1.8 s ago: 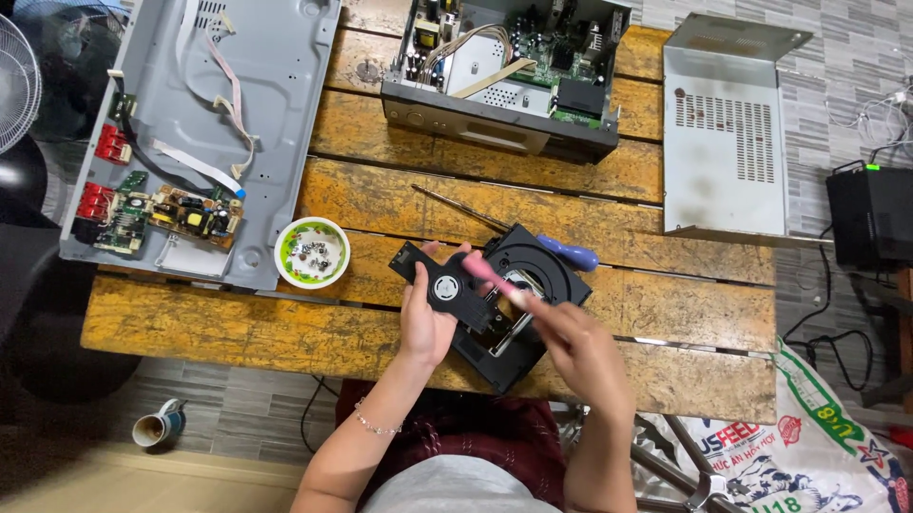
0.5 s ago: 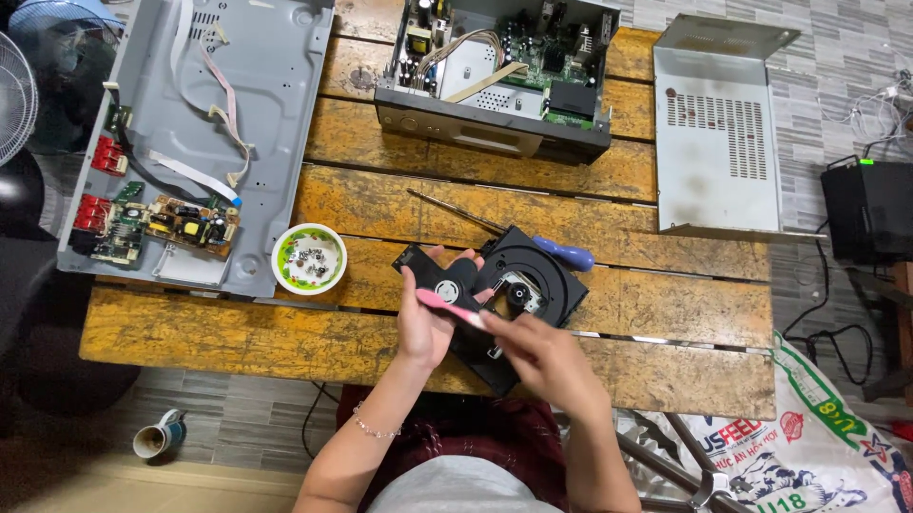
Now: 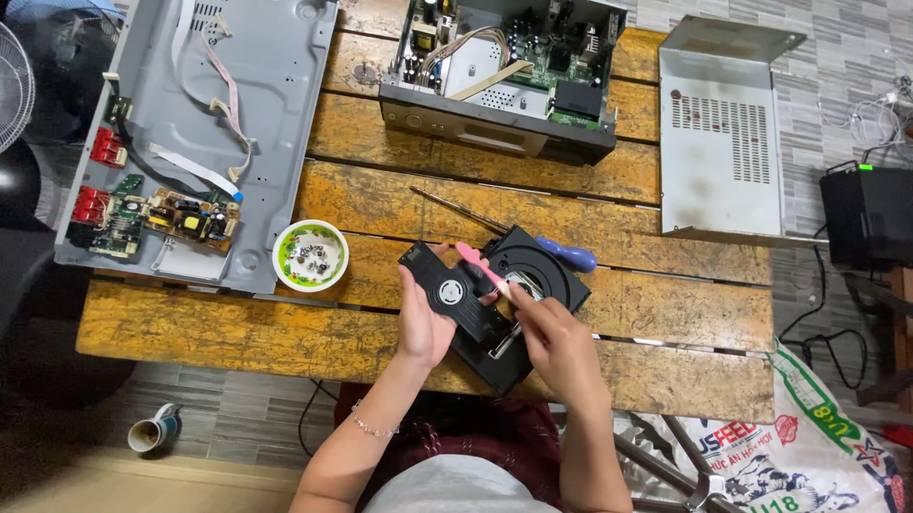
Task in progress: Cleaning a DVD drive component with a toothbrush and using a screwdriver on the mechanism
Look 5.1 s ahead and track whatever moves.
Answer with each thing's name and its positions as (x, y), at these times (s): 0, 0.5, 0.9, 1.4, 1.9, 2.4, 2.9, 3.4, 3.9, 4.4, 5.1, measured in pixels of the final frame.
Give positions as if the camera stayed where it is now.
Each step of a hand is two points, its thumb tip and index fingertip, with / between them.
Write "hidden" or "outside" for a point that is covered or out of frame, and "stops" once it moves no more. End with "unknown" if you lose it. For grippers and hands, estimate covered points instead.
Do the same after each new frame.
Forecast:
black cross-shaped disc clamp plate: (451, 292) (451, 292) (451, 295) (453, 295) (455, 296) (455, 302) (455, 305) stops
pink and white toothbrush: (504, 288) (482, 306) (488, 300) (487, 305) (497, 288) (495, 287) (485, 302) (512, 277) (495, 298) (501, 298) (503, 289)
left hand: (398, 265)/(445, 247) (398, 266)/(447, 247) (403, 268)/(449, 251) (403, 265)/(451, 244) (404, 263)/(455, 245) (409, 261)/(472, 253) (400, 262)/(469, 259) (408, 256)/(484, 258) (398, 261)/(473, 265) stops
right hand: (523, 321)/(509, 289) (504, 333)/(485, 309) (509, 327)/(494, 302) (508, 332)/(493, 308) (518, 322)/(505, 292) (518, 320)/(502, 291) (509, 328)/(489, 303) (532, 312)/(521, 282) (520, 329)/(501, 302) (525, 329)/(507, 305) (532, 326)/(509, 291)

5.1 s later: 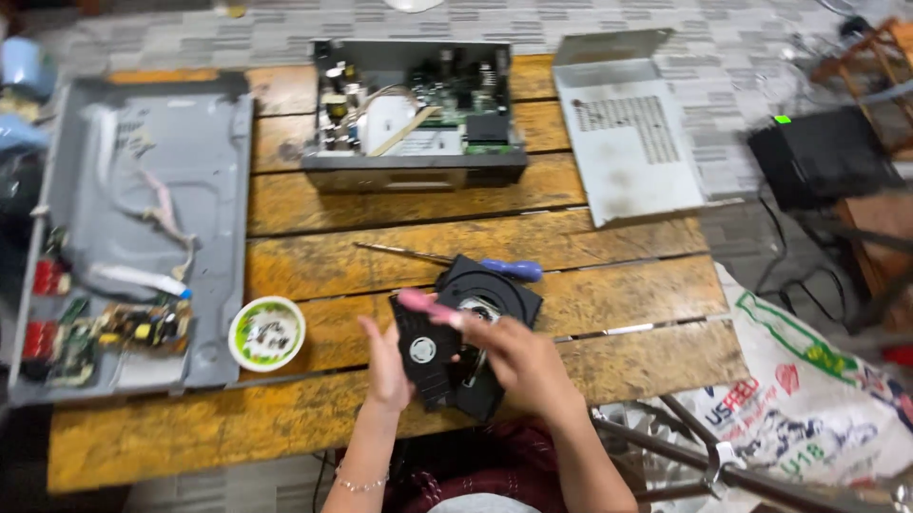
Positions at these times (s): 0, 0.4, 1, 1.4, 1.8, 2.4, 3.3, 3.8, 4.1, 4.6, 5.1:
black cross-shaped disc clamp plate: (422, 349) (422, 346) (422, 347) (423, 347) (423, 346) (422, 345) (417, 337) (417, 338) (413, 339) (407, 338) (403, 333)
pink and white toothbrush: (456, 319) (459, 321) (462, 313) (450, 336) (462, 314) (458, 330) (460, 350) (479, 326) (473, 335) (491, 314) (471, 340)
left hand: (360, 318)/(429, 299) (355, 314)/(419, 297) (362, 317)/(408, 309) (358, 309)/(436, 295) (361, 307)/(434, 299) (357, 309)/(436, 297) (358, 308)/(428, 293) (360, 306)/(425, 290) (385, 309)/(419, 294) (377, 310)/(410, 295) (364, 309)/(395, 289)
right hand: (492, 347)/(461, 320) (487, 346)/(469, 315) (488, 340)/(467, 319) (482, 353)/(457, 334) (492, 340)/(468, 322) (489, 352)/(463, 334) (492, 363)/(463, 349) (508, 350)/(484, 330) (498, 360)/(480, 330) (507, 338)/(500, 310) (494, 364)/(479, 347)

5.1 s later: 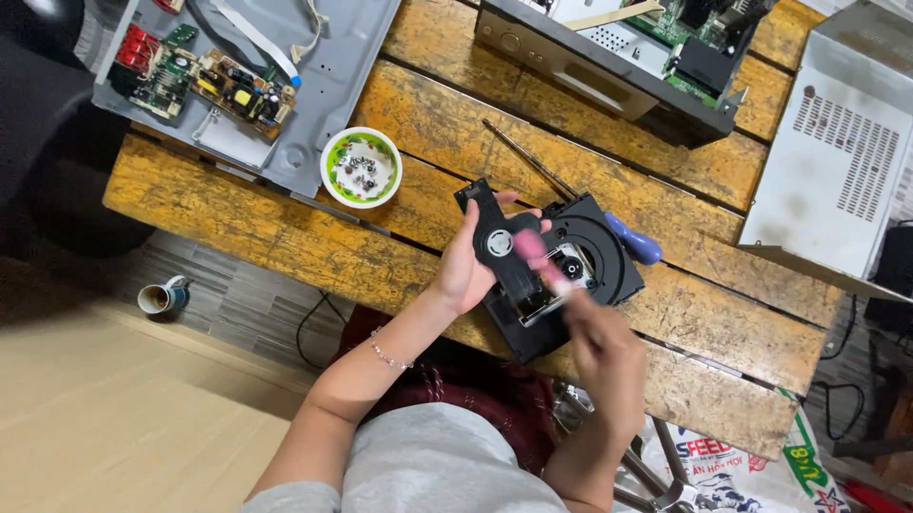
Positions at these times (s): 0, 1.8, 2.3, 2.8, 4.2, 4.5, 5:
black cross-shaped disc clamp plate: (499, 244) (488, 236) (493, 235) (492, 234) (475, 231) stops
pink and white toothbrush: (561, 286) hidden (821, 478) (765, 387) (532, 281) (527, 290) (558, 289)
left hand: (476, 199)/(515, 195) (486, 224)/(470, 201) (490, 225)/(478, 203) (475, 225)/(473, 200) (442, 226)/(442, 193) (450, 228)/(451, 196) (454, 227)/(454, 196)

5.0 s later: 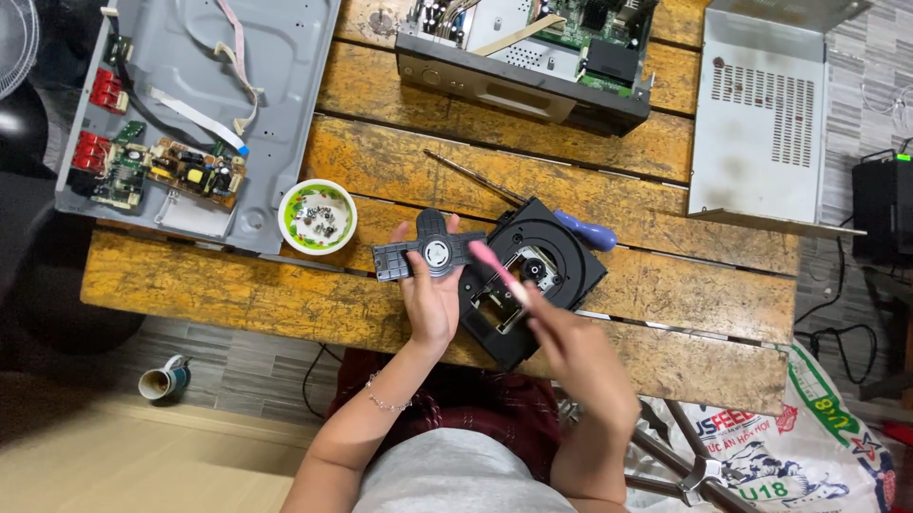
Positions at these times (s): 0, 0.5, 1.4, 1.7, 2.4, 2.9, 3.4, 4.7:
pink and white toothbrush: (518, 289) (511, 290) (515, 293) (496, 303) (498, 296) (515, 291) (493, 300) (524, 274)
right hand: (531, 328)/(522, 291) (521, 334)/(514, 293) (527, 333)/(518, 291) (511, 340)/(500, 299) (517, 337)/(506, 300) (524, 334)/(515, 293) (514, 341)/(502, 299) (527, 316)/(526, 281)

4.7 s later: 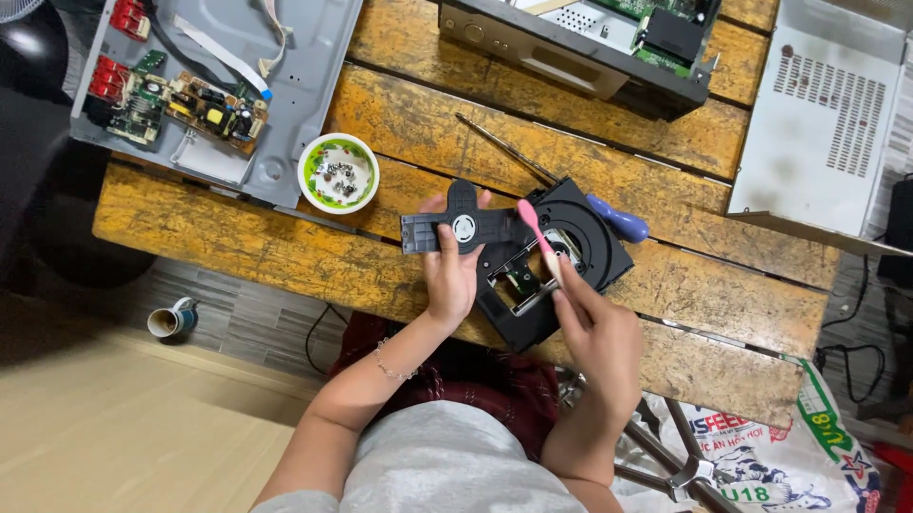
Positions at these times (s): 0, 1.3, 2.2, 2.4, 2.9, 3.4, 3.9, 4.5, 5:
black cross-shaped disc clamp plate: (462, 229) (466, 228) (470, 225) (472, 225) (474, 226) (468, 227) (469, 227) (482, 232) (487, 233)
pink and white toothbrush: (551, 258) (532, 258) (503, 269) (508, 268) (550, 234) (517, 259) (540, 235) (518, 253) (583, 243)
left hand: (442, 222)/(439, 196) (464, 223)/(449, 195) (440, 221)/(442, 198) (449, 224)/(450, 206) (452, 216)/(455, 192) (446, 221)/(448, 189) (444, 223)/(448, 197) (426, 222)/(463, 184) (455, 222)/(459, 183)
right hand: (548, 302)/(552, 265) (529, 296)/(529, 260) (515, 302)/(508, 268) (515, 295)/(507, 263) (548, 276)/(550, 240) (530, 288)/(532, 256) (536, 278)/(539, 246) (522, 287)/(522, 254) (578, 281)/(590, 250)

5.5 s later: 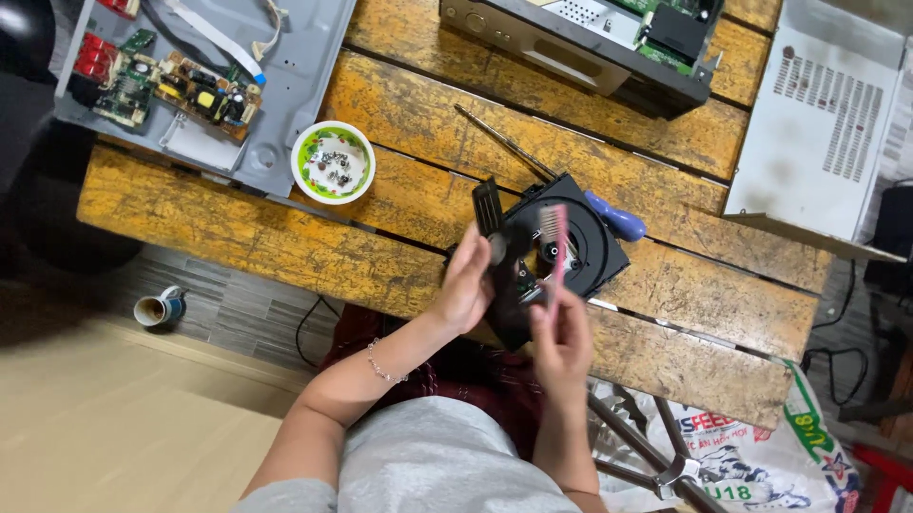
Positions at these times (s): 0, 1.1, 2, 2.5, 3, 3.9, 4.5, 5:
black cross-shaped disc clamp plate: (498, 249) (258, 14) (288, 37) stops
pink and white toothbrush: (556, 282) (715, 316) (669, 256) (662, 255) (669, 259) stops
black DVD drive mechanism: (541, 262) (541, 262) (541, 262) (539, 262) (507, 295) (480, 226) (494, 217) (503, 222)
left hand: (486, 240)/(497, 215) (248, 58)/outside (503, 290)/(510, 212) (496, 352)/(525, 291) (479, 330)/(490, 331) (442, 201)/(438, 199) (449, 201)/(416, 146) (484, 298)/(453, 182)
right hand: (536, 313)/(548, 288) (684, 314)/(686, 312) (657, 286)/(678, 273) (641, 281)/(663, 270) (581, 293)/(603, 272) (555, 290)/(577, 256) (559, 277)/(573, 243) (600, 232)/(621, 201)

